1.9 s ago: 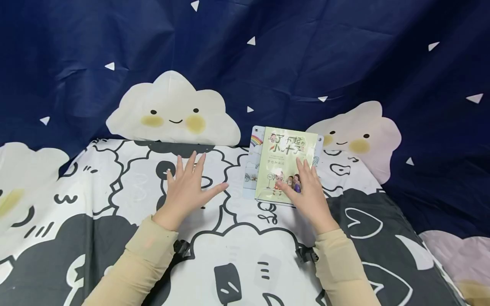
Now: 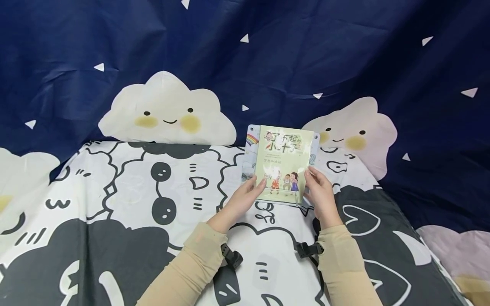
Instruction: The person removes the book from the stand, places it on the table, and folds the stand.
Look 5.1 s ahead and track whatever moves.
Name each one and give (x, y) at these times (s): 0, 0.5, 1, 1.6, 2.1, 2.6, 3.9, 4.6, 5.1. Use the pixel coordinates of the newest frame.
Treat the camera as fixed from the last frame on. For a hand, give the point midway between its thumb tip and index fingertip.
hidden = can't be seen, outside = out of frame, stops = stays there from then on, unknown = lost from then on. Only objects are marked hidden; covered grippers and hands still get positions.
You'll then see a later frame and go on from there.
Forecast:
light green children's book: (283, 164) (282, 158) (275, 156) (271, 156) (268, 152) (266, 151) (263, 156) (262, 167) (249, 179)
left hand: (266, 177) (262, 172) (256, 168) (251, 167) (248, 164) (245, 164) (248, 158) (246, 168) (233, 177)
right hand: (314, 167) (312, 166) (303, 168) (298, 168) (294, 168) (295, 167) (294, 163) (292, 164) (280, 175)

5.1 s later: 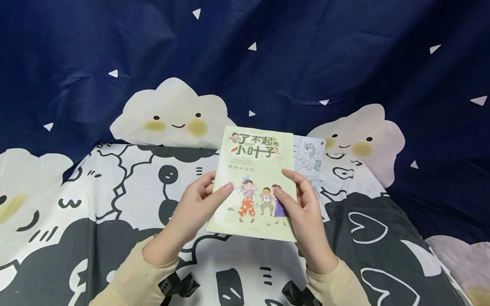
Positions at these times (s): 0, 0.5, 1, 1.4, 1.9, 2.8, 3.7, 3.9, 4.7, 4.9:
light green children's book: (255, 183) (242, 200) (222, 210) (210, 209) (191, 194) (174, 186) (175, 195) stops
left hand: (239, 180) (227, 197) (208, 206) (197, 203) (177, 196) (157, 194) (158, 201) (159, 201) (202, 180) (214, 177)
right hand: (285, 179) (269, 199) (247, 226) (234, 225) (218, 210) (198, 195) (197, 208) (200, 207) (207, 196) (215, 191)

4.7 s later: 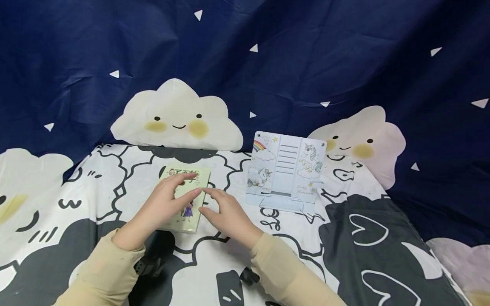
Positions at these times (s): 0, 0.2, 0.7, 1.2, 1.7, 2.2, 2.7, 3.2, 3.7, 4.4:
left hand: (203, 181) (215, 179) (236, 172) (246, 169) (246, 163) (244, 164) (251, 166) (256, 171) (257, 171) (251, 170)
right hand: (207, 197) (216, 192) (255, 180) (295, 171) (329, 171) (335, 179) (328, 180) (328, 183) stops

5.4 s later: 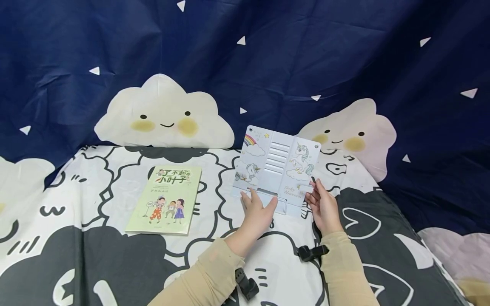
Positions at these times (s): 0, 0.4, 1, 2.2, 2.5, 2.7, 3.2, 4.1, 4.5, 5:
light blue unicorn book stand: (276, 171) (276, 170) (276, 170) (275, 170) (275, 170) (275, 170) (275, 170) (264, 170) (254, 176) (252, 176)
left hand: (267, 192) (265, 190) (254, 184) (276, 199) (279, 201) (282, 203) (282, 202) (273, 193) (268, 178) (265, 176)
right hand: (318, 181) (318, 182) (313, 187) (308, 188) (308, 188) (308, 187) (308, 189) (292, 193) (281, 195) (275, 195)

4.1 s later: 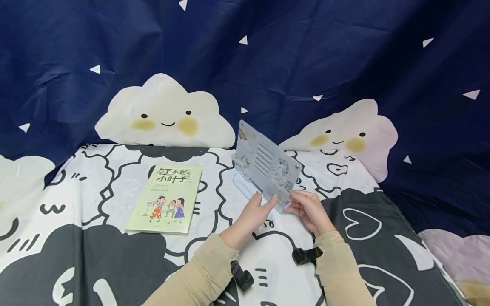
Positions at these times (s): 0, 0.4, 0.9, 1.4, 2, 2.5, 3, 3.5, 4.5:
light blue unicorn book stand: (265, 170) (255, 176) (253, 175) (249, 171) (252, 174) (252, 174) (257, 174) (265, 170) (283, 173)
left hand: (273, 193) (269, 178) (266, 176) (256, 171) (246, 171) (245, 170) (254, 165) (273, 171) (290, 200)
right hand: (292, 194) (281, 195) (276, 195) (262, 195) (285, 177) (279, 193) (286, 185) (293, 168) (313, 166)

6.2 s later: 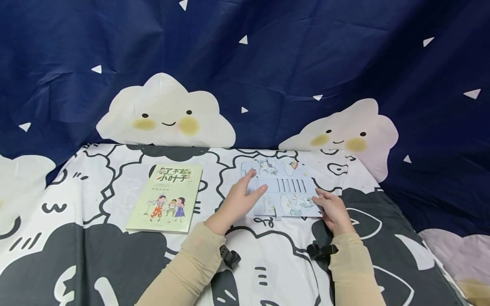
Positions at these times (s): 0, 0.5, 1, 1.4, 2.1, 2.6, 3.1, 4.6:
left hand: (265, 176) (249, 184) (248, 184) (251, 187) (255, 191) (260, 204) (266, 203) (268, 209)

